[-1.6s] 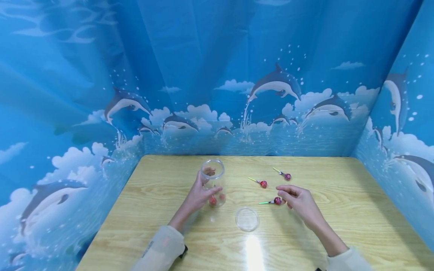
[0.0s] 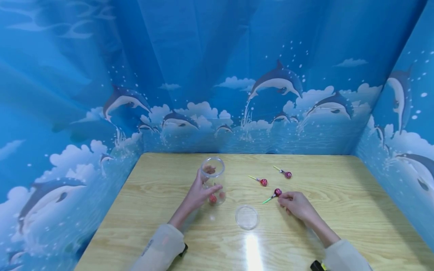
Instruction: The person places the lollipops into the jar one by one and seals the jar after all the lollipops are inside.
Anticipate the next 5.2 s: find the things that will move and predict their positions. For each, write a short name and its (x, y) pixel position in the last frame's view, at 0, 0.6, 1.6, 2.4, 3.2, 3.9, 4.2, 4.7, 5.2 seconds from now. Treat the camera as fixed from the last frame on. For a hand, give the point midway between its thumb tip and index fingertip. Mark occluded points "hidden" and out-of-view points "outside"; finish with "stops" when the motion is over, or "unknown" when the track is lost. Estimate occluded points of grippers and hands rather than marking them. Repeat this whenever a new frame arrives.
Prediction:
purple lollipop with green stick: (276, 194) (275, 190) (282, 188) (289, 184) (256, 166) (229, 159) (221, 159) (211, 161) (212, 167)
right hand: (279, 200) (274, 195) (288, 196) (300, 185) (266, 167) (240, 160) (231, 159) (222, 158) (213, 160)

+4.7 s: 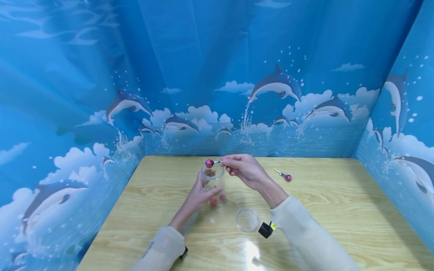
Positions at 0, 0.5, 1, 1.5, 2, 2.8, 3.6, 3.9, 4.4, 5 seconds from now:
purple lollipop with green stick: (212, 163) (212, 169) (210, 172) hidden hidden hidden hidden hidden hidden hidden
right hand: (222, 161) (213, 162) (208, 163) (221, 158) (261, 159) (282, 168) (294, 169) (289, 168) (288, 173) (286, 176)

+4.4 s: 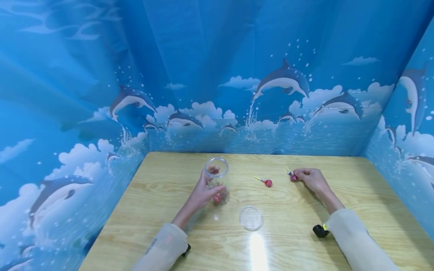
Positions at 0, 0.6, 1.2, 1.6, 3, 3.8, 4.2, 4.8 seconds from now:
purple lollipop with yellow stick: (292, 176) (292, 182) (292, 183) (294, 183) (302, 171) (283, 164) (265, 164) (239, 162)
right hand: (294, 172) (292, 175) (291, 178) (297, 180) (313, 173) (293, 164) (275, 163) (251, 159)

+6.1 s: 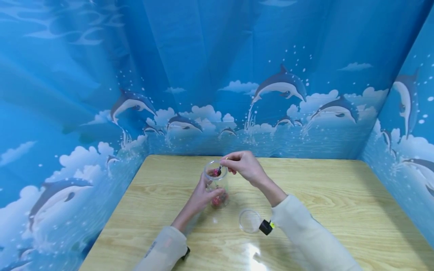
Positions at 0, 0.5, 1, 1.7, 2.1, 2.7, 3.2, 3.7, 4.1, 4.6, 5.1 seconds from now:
right hand: (220, 162) (218, 161) (240, 157) (262, 163) (266, 168) (266, 177) (267, 181) (270, 184) (271, 184) (275, 186) (276, 188)

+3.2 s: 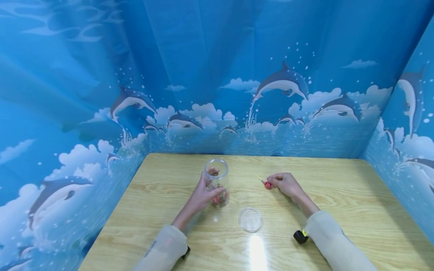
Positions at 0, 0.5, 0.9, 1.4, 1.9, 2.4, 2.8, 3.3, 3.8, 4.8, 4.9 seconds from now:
red lollipop with yellow stick: (267, 184) (269, 187) (268, 187) (268, 186) (269, 185) (277, 181) (281, 176) (272, 169) (255, 164) (224, 161) (222, 161)
right hand: (268, 180) (271, 184) (272, 183) (276, 186) (277, 187) (286, 183) (292, 180) (284, 171) (267, 165) (235, 160) (233, 160)

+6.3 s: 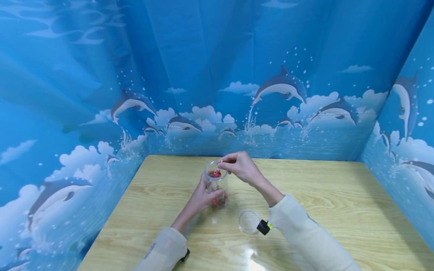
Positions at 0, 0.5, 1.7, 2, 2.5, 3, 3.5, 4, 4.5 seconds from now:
clear round jar lid: (250, 222) (250, 222) (250, 222) (250, 222) (250, 222) (250, 221) (252, 202) (244, 177) (239, 171)
right hand: (217, 166) (220, 163) (260, 197) (259, 211) (255, 221) (250, 223) (253, 201) (245, 177) (240, 172)

